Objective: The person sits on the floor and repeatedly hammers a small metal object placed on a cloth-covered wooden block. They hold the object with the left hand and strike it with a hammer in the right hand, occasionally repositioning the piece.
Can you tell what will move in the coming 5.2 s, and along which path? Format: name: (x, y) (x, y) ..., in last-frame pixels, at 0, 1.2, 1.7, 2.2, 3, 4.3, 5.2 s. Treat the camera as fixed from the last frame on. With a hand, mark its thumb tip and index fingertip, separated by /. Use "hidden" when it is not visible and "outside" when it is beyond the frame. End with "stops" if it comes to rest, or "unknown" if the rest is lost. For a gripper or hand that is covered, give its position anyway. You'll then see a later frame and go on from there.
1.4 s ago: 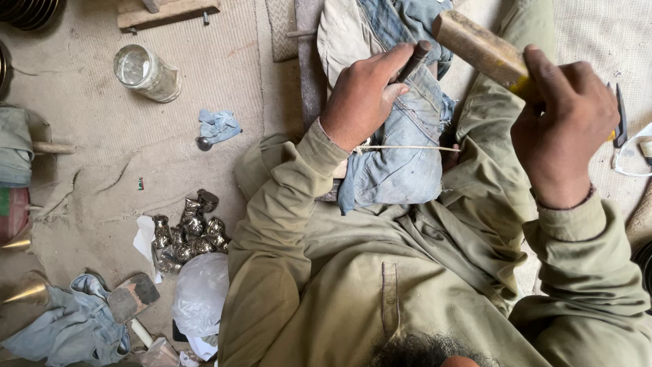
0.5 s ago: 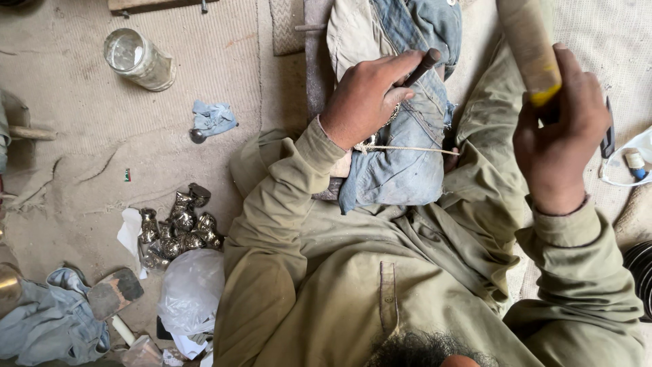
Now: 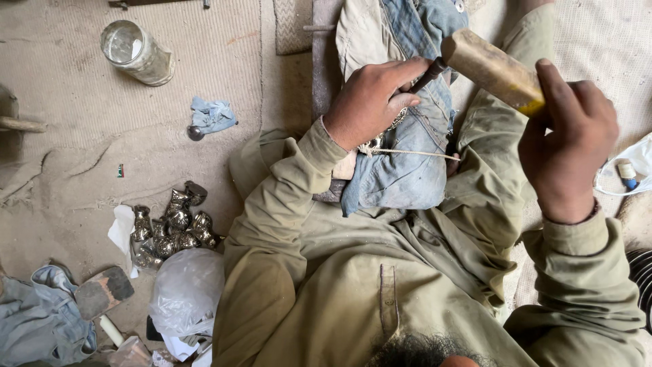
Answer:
wooden mallet stick with yellow handle: (506, 80) (580, 46) (504, 77) (585, 51) (536, 61) (501, 66) (486, 68)
dark metal chisel: (426, 77) (425, 79) (420, 82) (421, 81) (423, 82) (417, 78) (397, 80)
left hand: (420, 101)/(429, 61) (422, 105)/(435, 64) (420, 104)/(427, 66) (418, 103)/(422, 66) (422, 103)/(426, 65) (424, 100)/(422, 67) (408, 104)/(406, 77)
right hand: (551, 107)/(543, 69) (564, 96)/(573, 57) (565, 105)/(543, 67) (527, 93)/(534, 70) (583, 90)/(555, 46) (570, 82)/(544, 48) (546, 69)/(542, 39)

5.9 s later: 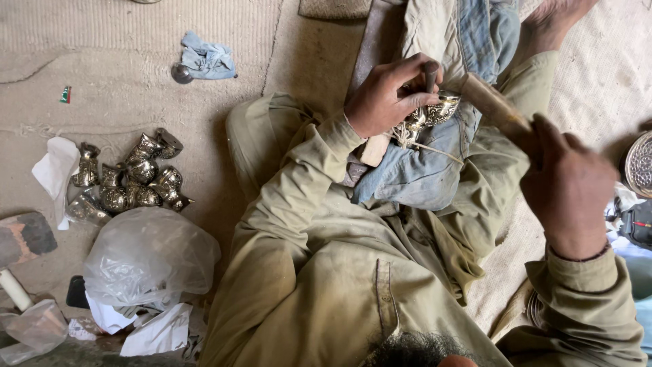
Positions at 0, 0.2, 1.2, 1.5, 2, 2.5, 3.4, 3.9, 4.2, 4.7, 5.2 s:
wooden mallet stick with yellow handle: (511, 122) (597, 75) (511, 100) (500, 115) (529, 123) (512, 117) (537, 152) (508, 145) (499, 146) (514, 131) (458, 98)
dark metal chisel: (430, 79) (428, 77) (435, 89) (421, 95) (432, 96) (437, 100) (435, 111) (432, 115) (428, 116) (390, 79) (417, 85)
left hand: (440, 101)/(439, 79) (438, 101)/(438, 80) (438, 108)/(442, 89) (437, 110)/(444, 75) (436, 110)/(443, 92) (437, 114)/(443, 93) (432, 122)/(445, 101) (431, 125)/(447, 107) (429, 127)/(447, 104) (399, 94)/(403, 72) (411, 104)/(425, 79)
right hand: (527, 145)/(538, 120) (578, 125)/(611, 82) (561, 132)/(563, 102) (577, 142)/(563, 112) (571, 157)/(571, 117) (564, 146)/(572, 113) (550, 150)/(565, 118) (558, 156)/(558, 122) (546, 147)/(550, 131) (473, 152)/(494, 134) (432, 128)/(458, 103)

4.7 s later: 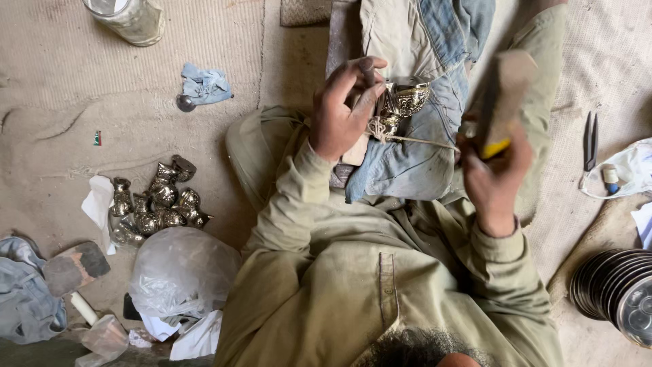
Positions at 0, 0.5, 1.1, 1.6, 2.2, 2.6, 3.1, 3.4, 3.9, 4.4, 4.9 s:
wooden mallet stick with yellow handle: (503, 110) (440, 83) (459, 63) (502, 126) (495, 161) (495, 162) (475, 141) (476, 158) (513, 155) (510, 131) (536, 134)
dark metal chisel: (367, 74) (394, 77) (407, 76) (407, 111) (422, 118) (424, 118) (418, 116) (421, 117) (427, 116) (436, 114) (434, 114)
small engraved brass vase: (400, 105) (414, 110) (419, 104) (421, 95) (415, 101) stops
left hand: (379, 88)/(378, 66) (392, 97)/(400, 70) (395, 95)/(405, 63) (421, 118)/(423, 100) (419, 120)/(434, 106) (421, 121)/(432, 104) (418, 120)/(429, 104) (421, 123)/(435, 103) (424, 129)/(438, 106) (431, 120)/(450, 105) (432, 124)/(448, 103)
right hand: (462, 138)/(483, 116) (418, 118)/(441, 89) (426, 107)/(451, 89) (465, 158)/(483, 134) (512, 177)/(533, 150) (516, 179)/(535, 148) (515, 172)/(513, 143) (517, 170)/(517, 147) (533, 165)/(545, 136) (557, 169)/(549, 129) (542, 151)/(558, 114)

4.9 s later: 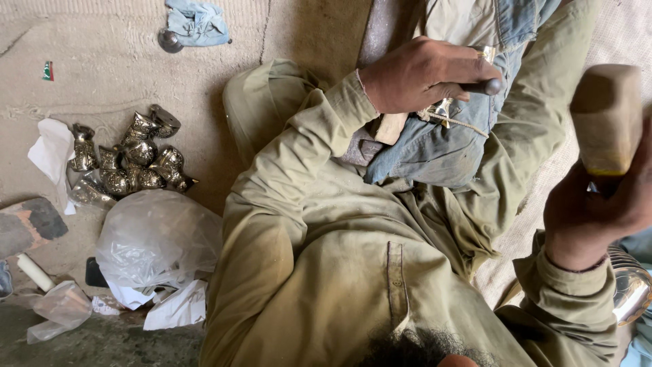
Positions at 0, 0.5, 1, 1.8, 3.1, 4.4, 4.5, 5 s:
wooden mallet stick with yellow handle: (608, 127) (555, 113) (628, 129) (513, 42) (538, 78) (565, 84) (608, 86) (568, 90)
dark metal chisel: (483, 87) (477, 85) (478, 82) (386, 24) (466, 55) (466, 54) (461, 49) (460, 50)
small engraved brass vase: (461, 82) (461, 82) (461, 82) (454, 76) (475, 92) stops
left hand: (475, 99)/(504, 76) (474, 99)/(495, 79) (468, 99)/(493, 69) (409, 44)/(405, 21) (466, 80)/(482, 45) (462, 81)/(480, 52) (453, 79)/(474, 40) (456, 84)/(471, 48)
right hand: (606, 147)/(651, 108) (611, 150)/(621, 104) (615, 140)/(628, 91) (474, 82)/(507, 63) (520, 126)/(548, 118) (614, 118)/(619, 97) (613, 120)/(624, 98) (599, 127)/(614, 106)

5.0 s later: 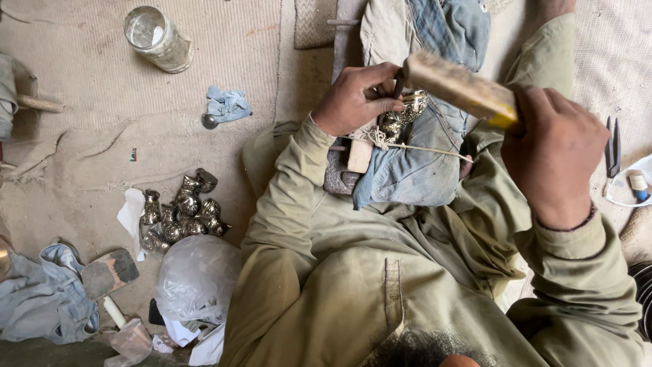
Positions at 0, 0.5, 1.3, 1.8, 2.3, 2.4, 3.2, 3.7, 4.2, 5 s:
wooden mallet stick with yellow handle: (474, 94) (486, 93) (485, 114) (471, 113) (499, 114) (481, 104) (477, 96) (493, 82) (461, 100) (452, 99)
dark metal chisel: (398, 86) (399, 81) (397, 96) (404, 100) (409, 96) (410, 93) (410, 92) (405, 96) (397, 99) (392, 98)
left hand: (405, 110)/(406, 82) (404, 107)/(414, 72) (405, 114)/(410, 88) (411, 118)/(416, 92) (411, 118)/(417, 86) (411, 119)/(417, 84) (409, 115)/(411, 88) (404, 116)/(411, 86) (404, 119)/(402, 99) (395, 116)/(400, 98)
right hand: (515, 116)/(512, 97) (498, 125)/(513, 86) (506, 146)/(514, 106) (522, 136)/(525, 106) (519, 136)/(523, 100) (524, 136)/(522, 104) (530, 128)/(519, 92) (534, 124)/(521, 88) (525, 116)/(504, 93) (521, 118)/(497, 89)

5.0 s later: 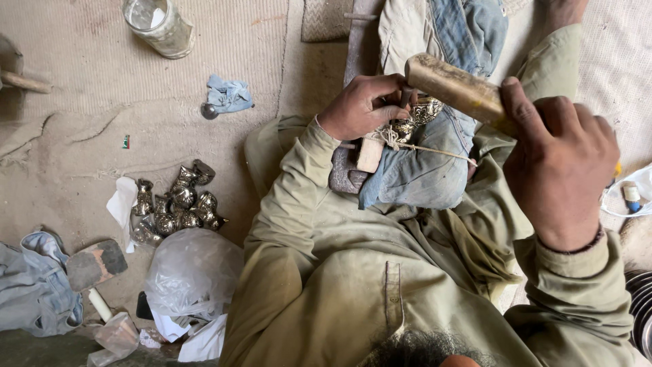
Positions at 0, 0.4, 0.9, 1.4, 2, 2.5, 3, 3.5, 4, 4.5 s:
wooden mallet stick with yellow handle: (471, 99) (484, 78) (440, 97) (516, 126) (619, 270) (560, 229) (486, 179) (489, 134) (485, 124) (485, 111)
dark metal chisel: (405, 96) (384, 67) (398, 98) (352, 84) (343, 103) (356, 105) (385, 104) (401, 111) (404, 107) (407, 111)
left hand: (408, 115)/(414, 96) (393, 88)/(390, 74) (403, 104)/(405, 88) (345, 97)/(351, 84) (352, 115)/(351, 101) (372, 119)/(367, 99) (401, 114)/(397, 101) (408, 122)/(410, 99) (409, 119)/(408, 99) (409, 118)/(415, 99)
right hand: (541, 121)/(519, 91) (473, 120)/(493, 85) (427, 117)/(439, 96) (477, 158)/(494, 148) (567, 255)/(598, 257) (520, 246)/(545, 242) (470, 222)/(490, 184) (501, 166)/(516, 121) (515, 157)/(510, 108) (510, 145)/(516, 97)

